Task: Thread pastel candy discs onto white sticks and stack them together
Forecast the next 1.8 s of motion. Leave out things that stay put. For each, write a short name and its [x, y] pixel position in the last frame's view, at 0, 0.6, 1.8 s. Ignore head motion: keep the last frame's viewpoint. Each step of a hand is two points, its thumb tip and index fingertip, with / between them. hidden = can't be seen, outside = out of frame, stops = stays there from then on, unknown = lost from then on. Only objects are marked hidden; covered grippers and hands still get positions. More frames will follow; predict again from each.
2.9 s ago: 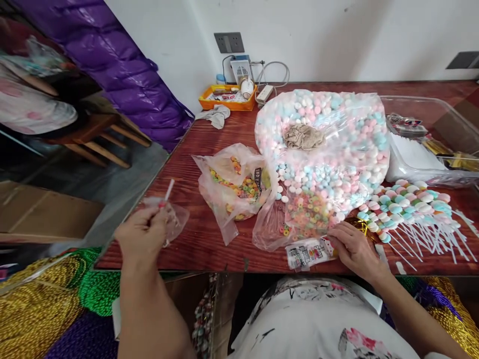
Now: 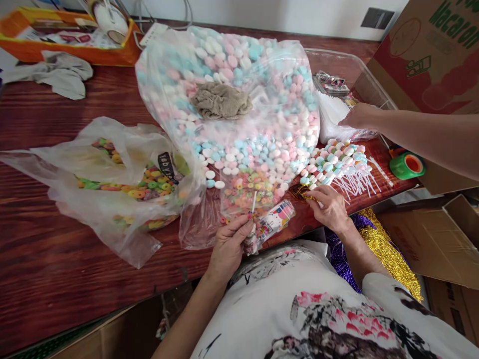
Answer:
left hand: [255, 224]/[253, 221] [252, 223]/[250, 219] [254, 208]/[261, 212]
right hand: [310, 198]/[306, 195] [302, 191]/[300, 193] [259, 208]/[245, 207]

